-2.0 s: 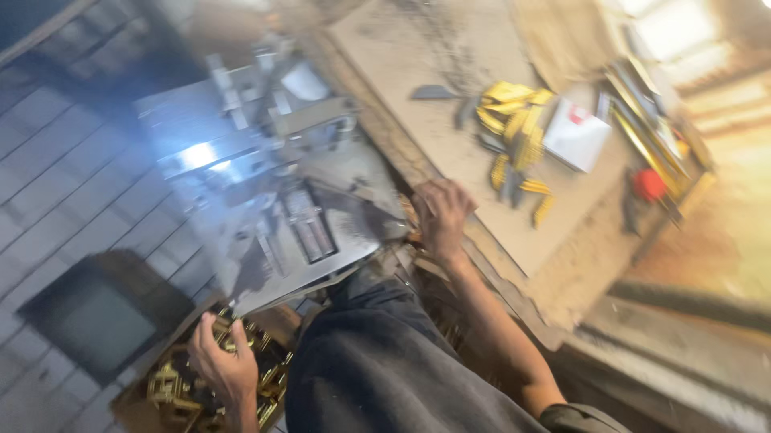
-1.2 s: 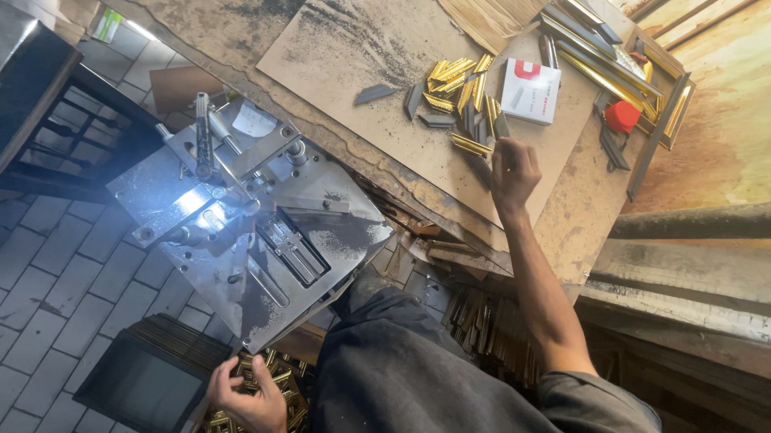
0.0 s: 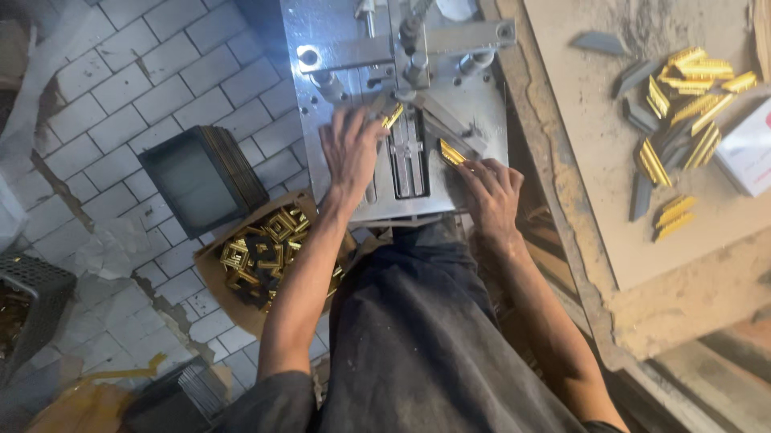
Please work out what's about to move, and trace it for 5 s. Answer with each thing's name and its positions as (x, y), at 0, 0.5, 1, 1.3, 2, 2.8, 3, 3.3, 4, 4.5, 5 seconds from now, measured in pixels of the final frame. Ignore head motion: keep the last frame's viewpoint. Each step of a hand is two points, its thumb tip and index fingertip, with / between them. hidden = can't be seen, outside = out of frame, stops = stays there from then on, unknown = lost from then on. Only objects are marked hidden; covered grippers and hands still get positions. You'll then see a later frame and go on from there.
gold mitred moulding piece: (392, 117) (389, 124) (387, 134) (384, 137) (384, 137) (386, 134) (389, 165) (385, 191) (385, 191) (392, 170) (400, 148)
gold mitred moulding piece: (453, 153) (417, 122) (415, 136) (414, 138) (414, 138) (404, 123) (405, 156) (414, 185) (414, 185) (368, 154) (391, 119)
gold mitred moulding piece: (600, 43) (600, 43) (600, 43) (600, 43) (583, 46) (370, 173) (374, 151) (394, 139) (390, 119) (455, 144) (419, 117)
gold mitred moulding piece: hidden hidden hidden hidden hidden hidden (403, 144) (444, 143) (418, 116) (439, 180) (415, 150)
left hand: (382, 136)/(382, 124) (383, 137)/(381, 134) (382, 159)/(371, 140) (365, 153)/(351, 129) (354, 151)/(345, 131) (351, 180)/(355, 157) (362, 159)/(362, 147) (383, 155)/(383, 138) (390, 133)/(380, 128) (380, 194)/(383, 176) (378, 146)/(392, 134)
right hand: (465, 184)/(458, 162) (432, 131)/(439, 131) (454, 134)/(463, 115) (611, 109)/(622, 78) (592, 43)/(592, 25) (426, 147)/(419, 109) (428, 175)/(416, 141) (448, 176)/(445, 162) (428, 130)/(430, 118) (436, 193)/(445, 180) (428, 141)/(417, 122)

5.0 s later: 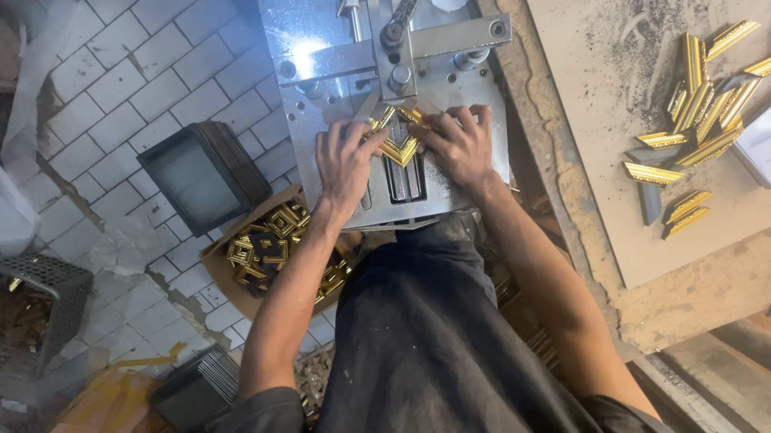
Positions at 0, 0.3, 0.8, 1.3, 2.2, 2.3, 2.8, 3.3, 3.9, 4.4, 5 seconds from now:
gold mitred moulding piece: (392, 152) (391, 154) (418, 176) (411, 116) (266, 264) hidden hidden hidden hidden hidden hidden
gold mitred moulding piece: (381, 121) (382, 122) (400, 194) (407, 147) (240, 263) hidden hidden hidden hidden hidden hidden
gold mitred moulding piece: (411, 117) (412, 120) (395, 162) (387, 149) hidden hidden hidden hidden hidden hidden hidden
gold mitred moulding piece: (408, 150) (408, 153) (413, 145) (381, 118) hidden hidden hidden hidden hidden hidden hidden
gold mitred moulding piece: hidden hidden hidden hidden hidden hidden hidden hidden hidden (418, 205) (357, 188)
gold mitred moulding piece: hidden hidden hidden hidden hidden hidden hidden hidden hidden (435, 190) (430, 155)
left hand: (370, 147)/(384, 134) (370, 146)/(384, 138) (382, 170)/(395, 162) (373, 139)/(381, 133) (273, 283)/(262, 272) (276, 279)/(246, 264) (272, 210)/(251, 206) (279, 212)/(258, 204) (342, 211)/(335, 197) (416, 212)/(420, 208) (370, 178)/(362, 168)
right hand: (422, 141)/(408, 122) (419, 145)/(409, 126) (413, 183)/(416, 163) (420, 149)/(422, 132) (422, 141)/(426, 119) (422, 143)/(423, 126) (663, 137)/(717, 93) (657, 107)/(663, 93) (708, 112)/(744, 93) (425, 192)/(423, 172) (446, 154)/(452, 131)

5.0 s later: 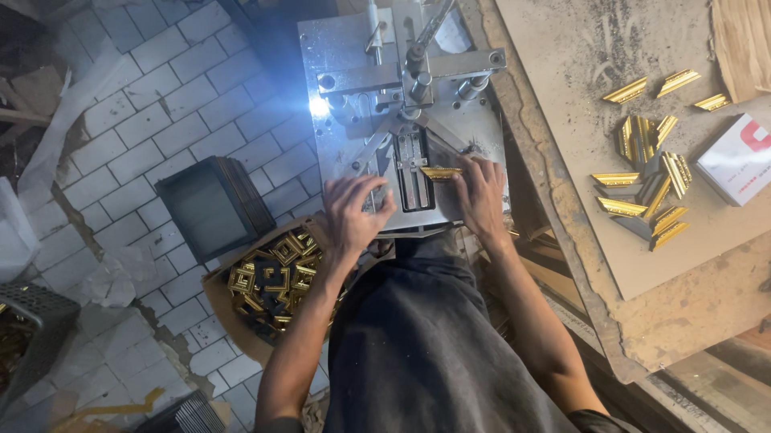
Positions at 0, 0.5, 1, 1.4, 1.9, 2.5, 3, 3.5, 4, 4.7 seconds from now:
gold mitred moulding piece: (378, 196) (394, 181) (398, 141) (396, 143) (401, 154) stops
gold mitred moulding piece: (441, 173) (438, 165) (421, 136) (424, 137) (431, 150) stops
gold mitred moulding piece: (712, 102) (712, 102) (712, 102) (712, 102) (712, 102) (689, 127) (575, 155) (464, 182) (359, 208) (393, 161)
gold mitred moulding piece: (677, 82) (677, 82) (677, 82) (677, 82) (677, 82) (677, 82) (679, 98) (545, 129) (418, 159) (448, 171)
left hand: (388, 192)/(382, 183) (401, 199)/(391, 178) (388, 158)/(388, 157) (388, 161)/(385, 159) (365, 179)/(353, 158) (359, 178)/(349, 162) (361, 177)/(345, 166) (404, 215)/(415, 217) (358, 211)/(356, 202) (378, 180)/(390, 162)
right hand: (454, 176)/(459, 158) (457, 186)/(450, 173) (432, 151)/(432, 143) (430, 152)/(436, 145) (644, 71)/(680, 58) (679, 129)/(709, 111) (674, 99)/(690, 92) (434, 229)/(441, 203) (421, 165)/(427, 153) (466, 195)/(461, 180)

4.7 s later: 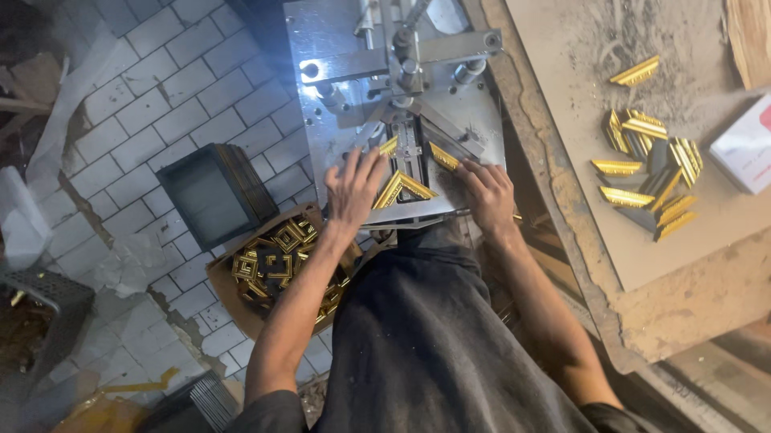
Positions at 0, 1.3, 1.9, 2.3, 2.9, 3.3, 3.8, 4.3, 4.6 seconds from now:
gold mitred moulding piece: (388, 191) (384, 192) (398, 161) (427, 154) (419, 128) (417, 128) hidden hidden hidden
gold mitred moulding piece: (417, 186) (368, 157) (390, 133) (399, 142) (414, 154) (412, 156) hidden hidden hidden
gold mitred moulding piece: (387, 148) (447, 144) (417, 129) (396, 154) (397, 156) (395, 158) hidden hidden hidden
gold mitred moulding piece: (445, 158) (446, 179) (412, 160) (406, 135) (389, 129) (390, 127) hidden hidden hidden
left hand: (373, 167)/(385, 149) (377, 194)/(375, 166) (379, 157)/(393, 147) (398, 194)/(399, 169) (388, 156)/(392, 145) (390, 160)/(391, 148) (297, 291)/(275, 276) (322, 243)/(306, 226) (321, 248)/(304, 231)
right hand: (463, 183)/(458, 167) (449, 192)/(446, 174) (421, 157)/(417, 138) (412, 181)/(415, 160) (424, 160)/(427, 139) (425, 157)/(427, 142) (434, 154)/(438, 136) (643, 141)/(678, 113) (624, 133)/(645, 121)

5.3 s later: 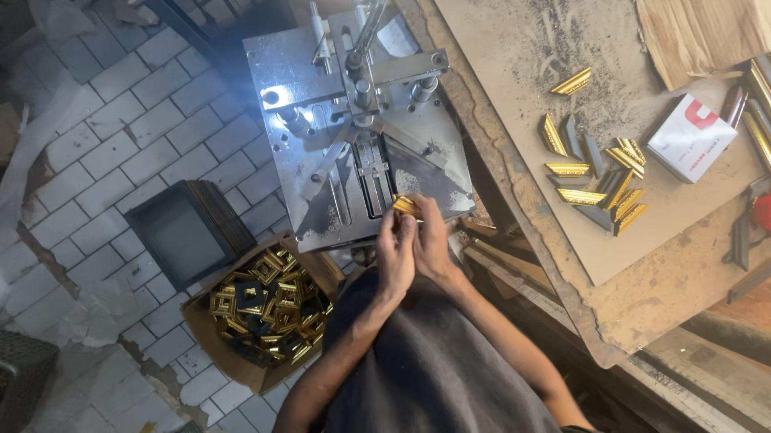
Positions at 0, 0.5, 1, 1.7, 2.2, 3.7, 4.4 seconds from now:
gold mitred moulding piece: (399, 216) (357, 189) (352, 154) (357, 150) (358, 147) (357, 155) (357, 155)
gold mitred moulding piece: (407, 206) (418, 195) (422, 186) (410, 159) (391, 145) (385, 151) (385, 151)
gold mitred moulding piece: (573, 136) (573, 136) (573, 136) (573, 136) (573, 136) hidden (335, 154)
left hand: (408, 217)/(403, 198) (357, 204)/(346, 181) (348, 171)/(336, 162) (357, 158)/(341, 157) (357, 157)/(346, 152) (337, 173)/(318, 160) (331, 161)/(319, 151)
right hand: (411, 214)/(414, 196) (425, 202)/(414, 181) (423, 220)/(420, 194) (421, 182)/(424, 167) (409, 166)/(405, 154) (535, 137)/(565, 123) (585, 124)/(599, 127)

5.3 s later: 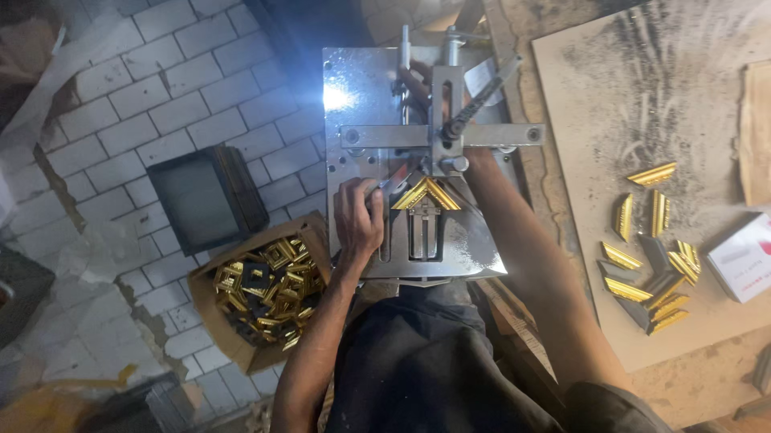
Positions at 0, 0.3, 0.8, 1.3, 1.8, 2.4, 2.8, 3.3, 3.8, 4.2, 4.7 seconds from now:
gold mitred moulding piece: (411, 195) (411, 195) (411, 195) (411, 195) (411, 195) (406, 196) (399, 251) (399, 251) (399, 251) (399, 251) hidden
gold mitred moulding piece: (442, 195) (442, 195) (442, 195) (442, 195) (442, 195) (426, 189) (429, 254) (429, 254) (429, 254) (429, 254) (389, 204)
gold mitred moulding piece: (381, 188) (381, 195) hidden hidden hidden (351, 240) (404, 178) (411, 174) (407, 187) (407, 183) (456, 193)
gold mitred moulding piece: (624, 216) (624, 216) (624, 216) (624, 216) (566, 219) (438, 188) (429, 225) (437, 183) (438, 189) (439, 187) (448, 232)
left hand: (378, 190)/(372, 180) (379, 198)/(371, 187) (363, 194)/(356, 180) (369, 186)/(359, 172) (393, 224)/(385, 202) (361, 238)/(365, 227) (392, 198)/(403, 185) (406, 189)/(402, 177) (404, 197)/(398, 192) (403, 192)/(396, 194) (380, 236)/(392, 208)
right hand: (414, 99)/(417, 74) (407, 88)/(401, 79) (452, 193)/(452, 166) (642, 202)/(659, 202) (549, 220)/(558, 214) (430, 202)/(436, 188) (440, 241)/(439, 232) (448, 200)/(449, 190) (444, 200)/(447, 190) (443, 196)/(449, 193) (451, 251)/(456, 230)

